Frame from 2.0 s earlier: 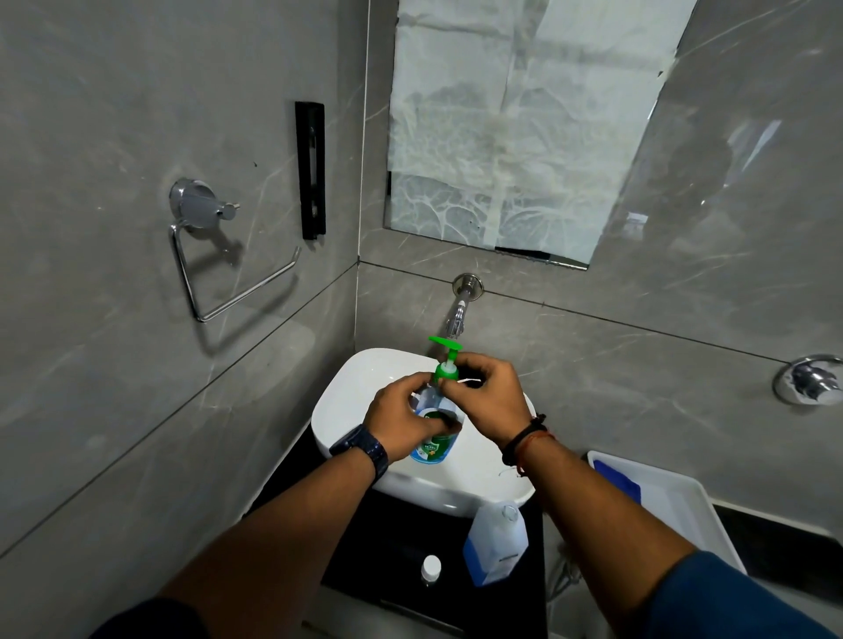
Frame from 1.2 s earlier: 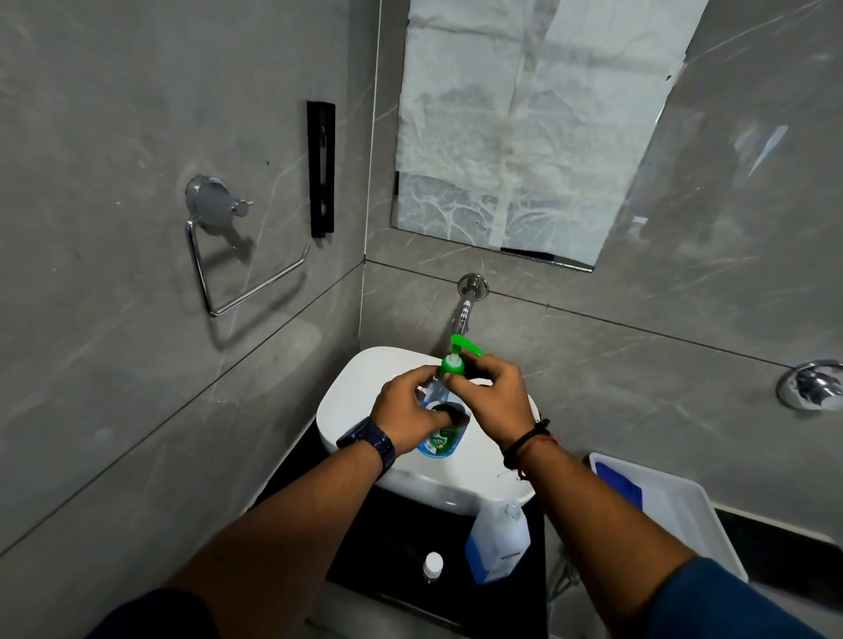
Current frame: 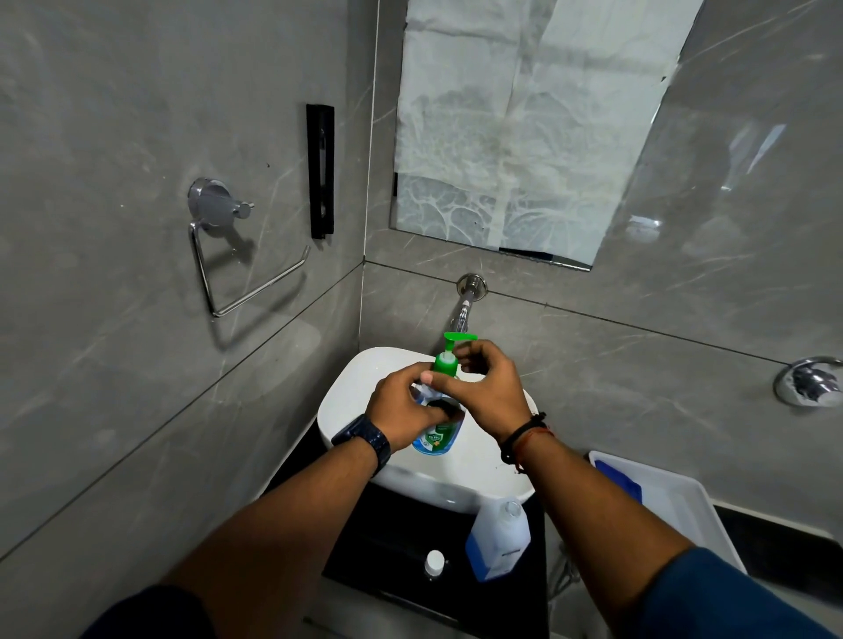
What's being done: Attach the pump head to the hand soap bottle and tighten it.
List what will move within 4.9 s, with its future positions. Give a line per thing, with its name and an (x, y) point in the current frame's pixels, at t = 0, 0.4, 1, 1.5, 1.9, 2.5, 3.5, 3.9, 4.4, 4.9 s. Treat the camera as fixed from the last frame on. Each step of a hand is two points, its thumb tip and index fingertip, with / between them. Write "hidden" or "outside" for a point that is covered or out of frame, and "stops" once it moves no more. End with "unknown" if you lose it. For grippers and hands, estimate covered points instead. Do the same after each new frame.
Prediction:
clear hand soap bottle: (439, 422) (433, 420) (435, 418) (430, 416) (427, 418) (413, 414) (313, 457) (304, 481) stops
green pump head: (452, 350) (447, 349) (440, 343) (438, 342) (430, 343) (414, 359) (312, 430) (301, 456) stops
left hand: (461, 411)/(449, 378) (457, 409)/(444, 374) (458, 406)/(446, 372) (451, 404)/(440, 369) (440, 404)/(430, 380) (436, 412)/(418, 379) (324, 467)/(319, 438) (312, 496)/(307, 460) (310, 508)/(284, 459) (445, 551)/(428, 523)
right hand: (431, 371)/(448, 355) (429, 368)/(437, 346) (425, 367)/(439, 343) (422, 368)/(435, 350) (409, 365)/(428, 350) (423, 349)/(399, 347) (362, 385)/(349, 363) (360, 403)/(351, 387) (385, 440)/(380, 428) (516, 499)/(541, 491)

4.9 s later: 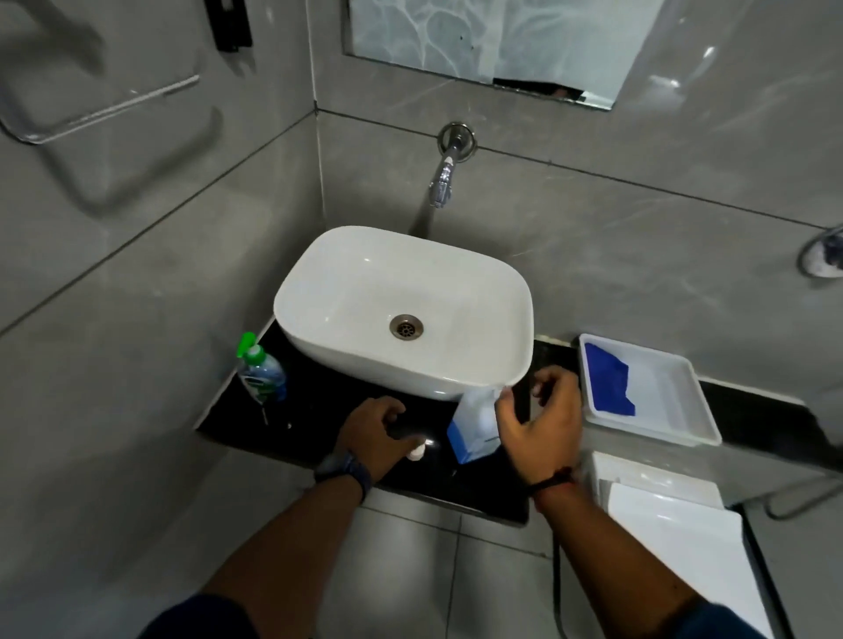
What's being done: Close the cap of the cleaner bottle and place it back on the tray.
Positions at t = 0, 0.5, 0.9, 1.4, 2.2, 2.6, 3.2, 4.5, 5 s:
blue liquid cleaner bottle: (478, 424) (480, 420) (472, 409) (503, 329) (508, 336) (515, 309) (515, 317) (551, 281) (703, 343)
small white bottle cap: (416, 452) (421, 421) (426, 391) (528, 255) (543, 237) (562, 211) (556, 215) (607, 219) (755, 320)
left hand: (423, 441)/(406, 414) (430, 455)/(428, 433) (437, 387)/(426, 375) (556, 286)/(551, 246) (580, 272)/(587, 219) (572, 219)/(556, 204) (587, 235)/(538, 237) (597, 249)/(567, 194) (648, 349)/(633, 317)
right hand: (503, 388)/(534, 379) (455, 428)/(497, 406) (456, 414)/(492, 387) (488, 336)/(531, 287) (489, 318)/(531, 268) (504, 293)/(548, 252) (501, 294)/(545, 256) (557, 261)/(599, 254) (700, 326)/(744, 334)

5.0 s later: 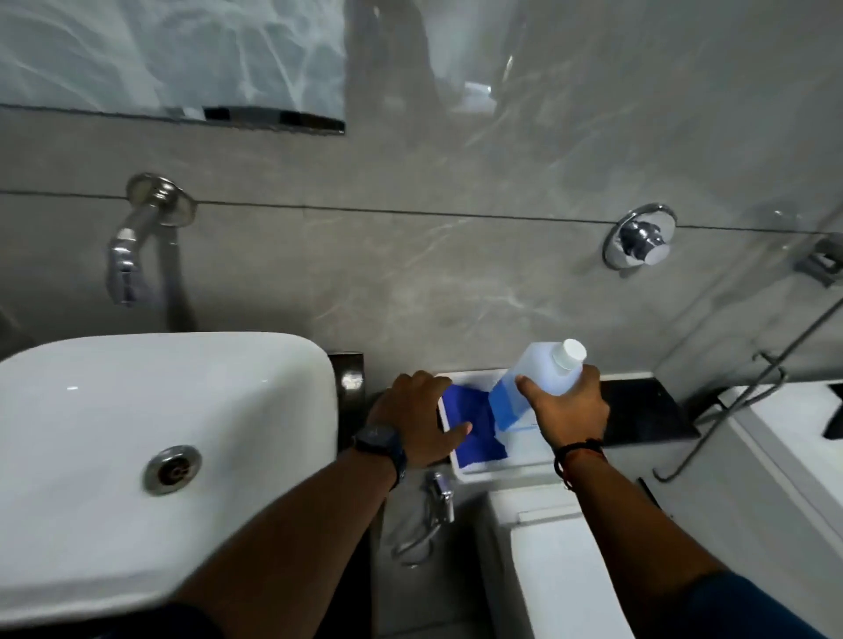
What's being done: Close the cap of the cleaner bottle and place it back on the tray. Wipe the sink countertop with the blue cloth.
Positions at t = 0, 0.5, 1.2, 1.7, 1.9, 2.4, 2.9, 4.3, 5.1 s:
small white bottle cap: (570, 353) (567, 363) (550, 351) stops
blue cloth: (474, 424) (474, 424) (474, 424) (472, 410) (469, 408) (485, 376) (378, 521) outside outside
left hand: (470, 423)/(451, 379) (477, 420)/(455, 387) (475, 425)/(446, 383) (473, 461)/(451, 389) (473, 456)/(450, 387) (466, 409)/(453, 360) (290, 580)/(283, 478) outside outside
right hand: (520, 374)/(567, 367) (534, 376)/(568, 373) (525, 367)/(569, 364) (457, 456)/(460, 411) (456, 445)/(457, 414) (493, 393)/(492, 380) (391, 497)/(405, 507) outside outside

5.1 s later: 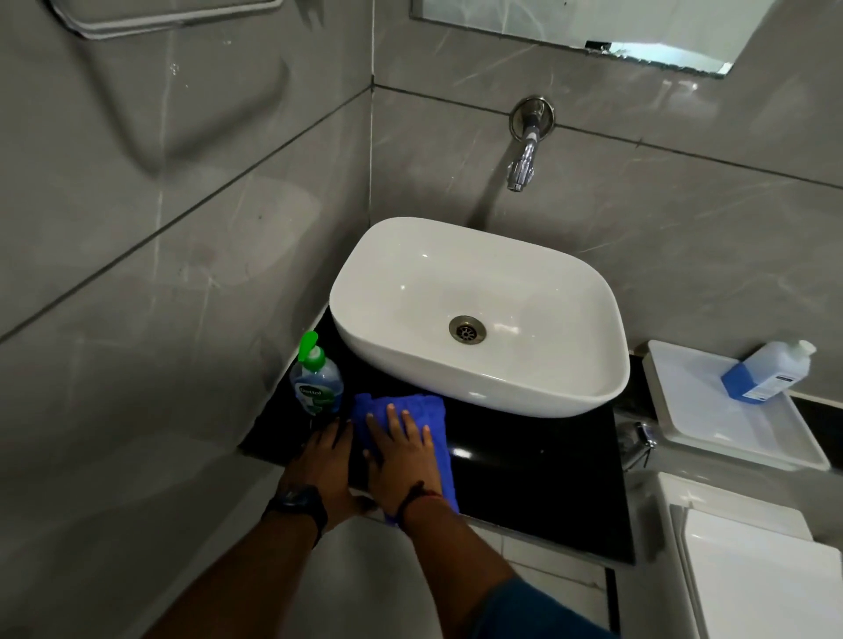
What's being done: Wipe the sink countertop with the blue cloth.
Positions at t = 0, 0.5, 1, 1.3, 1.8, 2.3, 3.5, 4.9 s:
blue cloth: (406, 439) (530, 468) (411, 438) (494, 456) (436, 441) (550, 468) (485, 360) (705, 388)
left hand: (375, 502)/(349, 415) (384, 475)/(354, 417) (382, 475)/(359, 409) (386, 483)/(372, 415) (384, 472)/(367, 415) (397, 486)/(379, 421) (444, 386)/(429, 340) (680, 385)/(666, 357)
right hand: (372, 456)/(373, 415) (488, 456)/(505, 424) (381, 459)/(377, 415) (465, 461)/(467, 423) (396, 449)/(404, 408) (512, 457)/(528, 429) (519, 360)/(510, 344) (674, 389)/(687, 370)

